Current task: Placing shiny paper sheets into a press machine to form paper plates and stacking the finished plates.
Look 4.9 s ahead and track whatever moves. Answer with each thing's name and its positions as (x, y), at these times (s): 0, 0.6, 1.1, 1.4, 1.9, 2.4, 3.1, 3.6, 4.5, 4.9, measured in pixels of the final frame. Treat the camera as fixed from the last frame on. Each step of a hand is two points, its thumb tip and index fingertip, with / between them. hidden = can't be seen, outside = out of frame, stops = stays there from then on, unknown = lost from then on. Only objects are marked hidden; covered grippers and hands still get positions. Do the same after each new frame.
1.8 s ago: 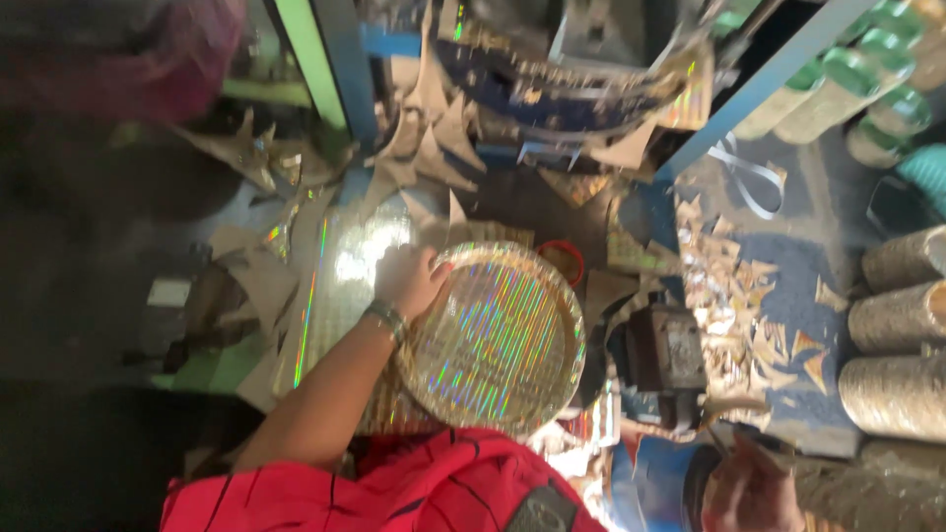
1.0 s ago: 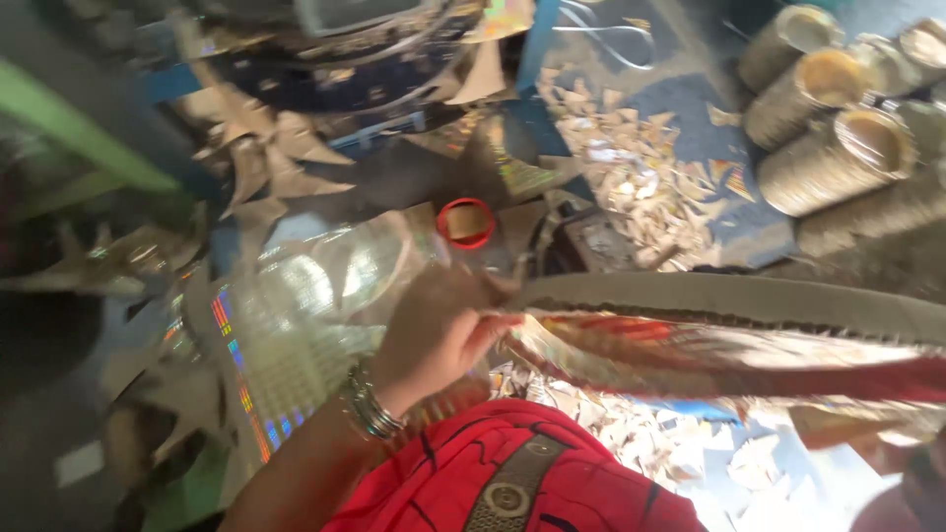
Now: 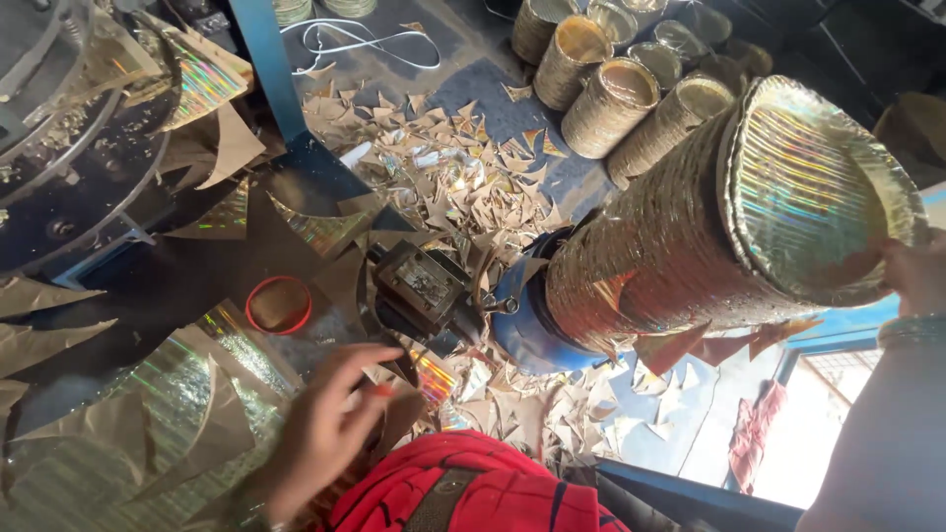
shiny gold paper plate: (799, 216) (845, 185) (818, 198) (791, 191) hidden hidden hidden hidden hidden hidden
holographic paper sheet: (148, 436) (148, 436) (148, 436) (148, 436) (148, 436) (148, 436) (244, 466) (234, 475) stops
left hand: (386, 389)/(387, 354) (221, 433)/(227, 414) (229, 421)/(237, 411) (153, 437)/(152, 440) (55, 484)/(15, 472) (26, 507)/outside (70, 497)/(21, 477) (74, 494)/(44, 475) (59, 505)/(36, 500) (56, 496)/(38, 507)

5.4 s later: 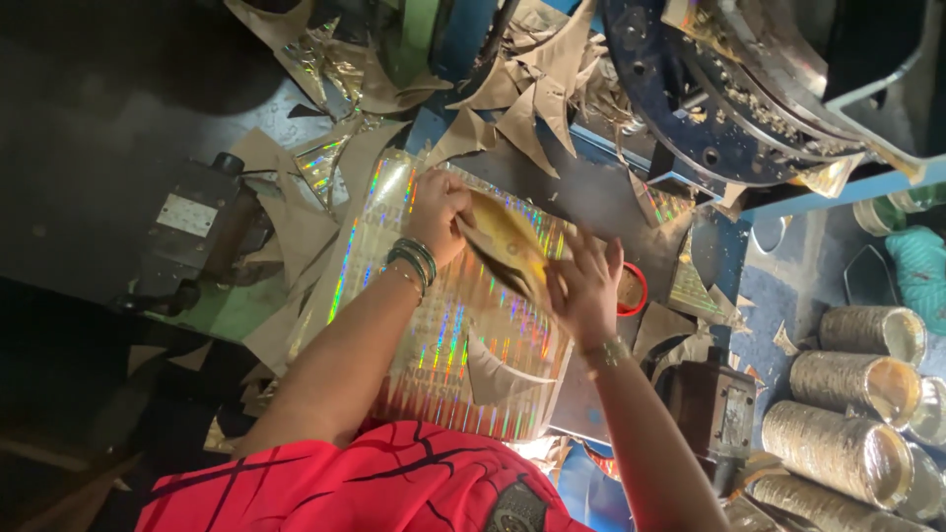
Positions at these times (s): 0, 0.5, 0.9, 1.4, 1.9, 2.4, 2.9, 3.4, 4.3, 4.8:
holographic paper sheet: (451, 303) (444, 304) (451, 307) (466, 312) (464, 312) (466, 307) (473, 376) (297, 451) (300, 467) (361, 487)
left hand: (462, 212)/(462, 211) (463, 218)/(465, 214) (461, 214)/(467, 200) (473, 217)/(489, 200) (472, 221)/(488, 203) (496, 213)/(498, 192) (446, 292)/(453, 297) (266, 458)/(245, 490) (265, 498)/outside (314, 480)/(286, 520)
right hand: (548, 271)/(552, 261) (547, 295)/(546, 287) (790, 472)/(791, 459) unknown

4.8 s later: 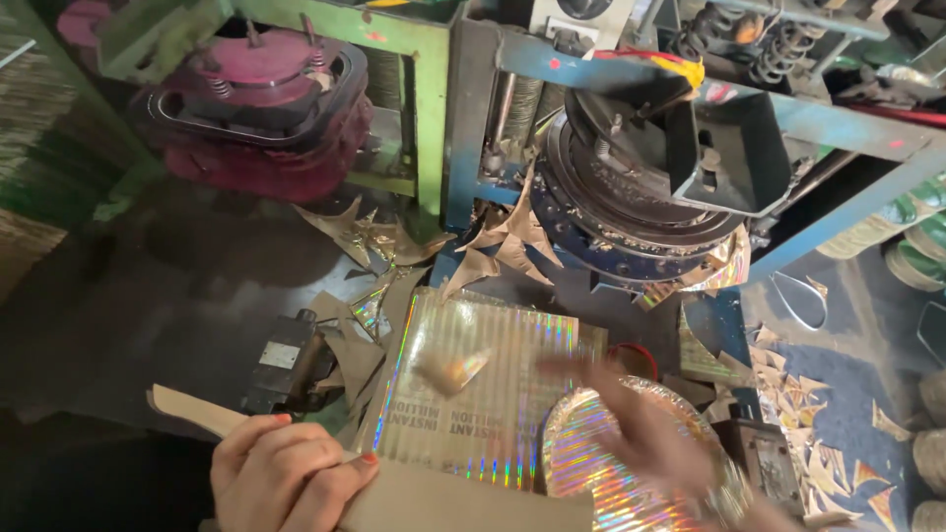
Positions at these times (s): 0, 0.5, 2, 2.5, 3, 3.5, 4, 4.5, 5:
shiny gold paper plate: (621, 461) (621, 461) (621, 461) (621, 461) (652, 477) (751, 488) outside outside outside
holographic paper sheet: (406, 491) (564, 394) (644, 215) (644, 213) hidden hidden hidden hidden hidden
left hand: (374, 450)/(358, 468) (430, 380)/(389, 336) (542, 153)/(531, 146) (510, 151)/(504, 151) (597, 416)/(581, 393) (652, 439)/(675, 417) outside outside outside
right hand: (594, 437)/(579, 356) (676, 452)/(667, 452) unknown

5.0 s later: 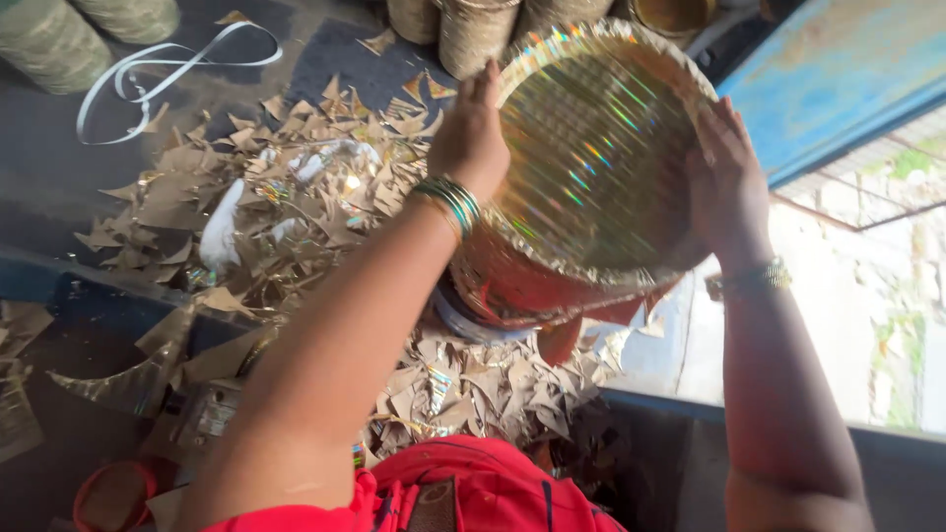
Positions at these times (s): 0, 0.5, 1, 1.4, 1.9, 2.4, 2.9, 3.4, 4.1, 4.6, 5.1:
shiny gold paper plate: (599, 155) (524, 220) hidden hidden hidden hidden hidden hidden hidden hidden hidden
left hand: (488, 118)/(485, 61) (184, 437)/(161, 388) outside outside outside outside outside outside outside outside outside
right hand: (699, 162)/(709, 113) (532, 400)/(545, 367) (370, 531)/(360, 527) outside outside outside (24, 387)/outside outside/(108, 517) outside outside outside

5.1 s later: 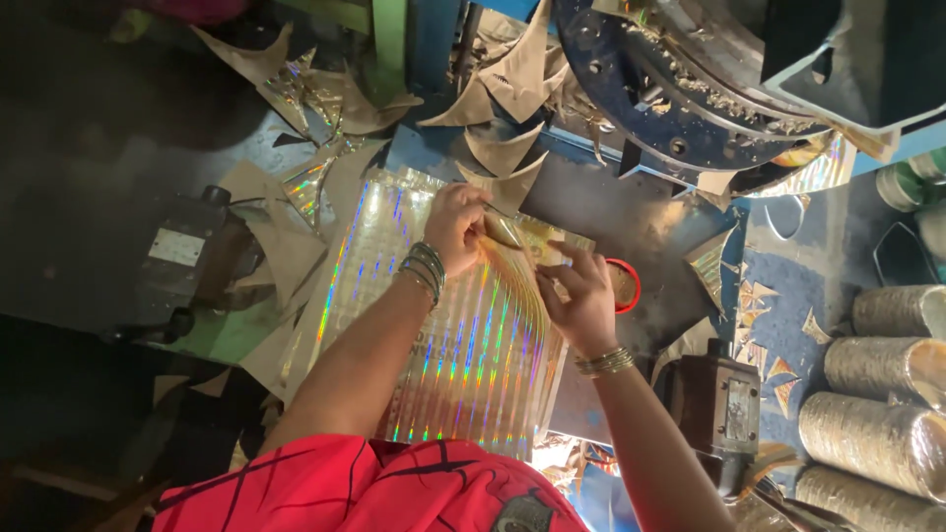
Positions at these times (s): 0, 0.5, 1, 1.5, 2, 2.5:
metal press control lever: (806, 513) (806, 513) (806, 513) (784, 513) (766, 514) (760, 494)
left hand: (469, 232)/(474, 230) (463, 229)/(472, 215) (468, 234)/(474, 231) (471, 235)/(487, 217) stops
right hand: (540, 279)/(540, 268) (554, 264)/(552, 255) (549, 264)/(555, 240) (729, 432)/(740, 416) (781, 512)/(786, 498) (793, 460)/(793, 445)

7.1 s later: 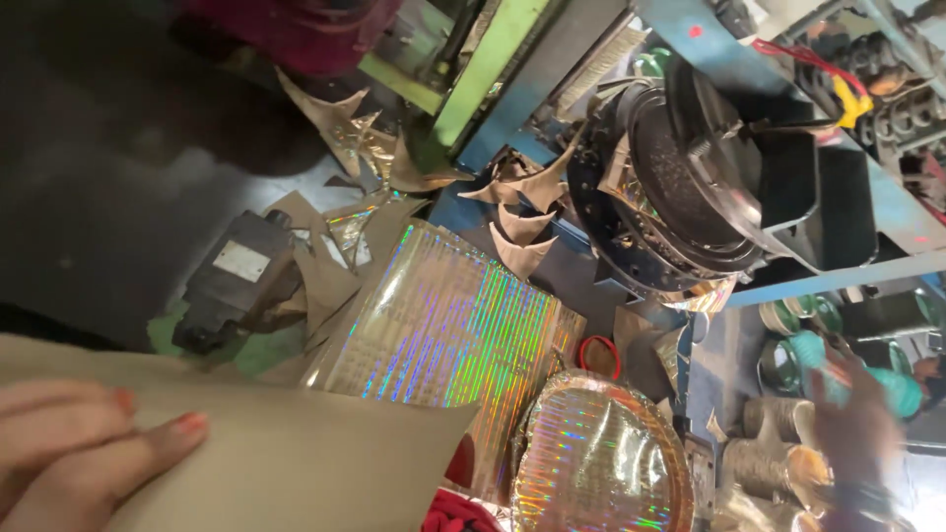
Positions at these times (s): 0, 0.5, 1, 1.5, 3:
holographic paper sheet: (259, 443) (334, 475) outside (478, 380) (638, 352)
left hand: (219, 458)/(198, 422) (326, 470)/(297, 432) (564, 501)/(532, 522) (397, 356)/(381, 347) (498, 295)/(489, 300)
right hand: (809, 378)/(826, 365) (567, 242)/(587, 216) (610, 484)/(608, 448) (569, 395)/(563, 393) (728, 407)/(707, 379)

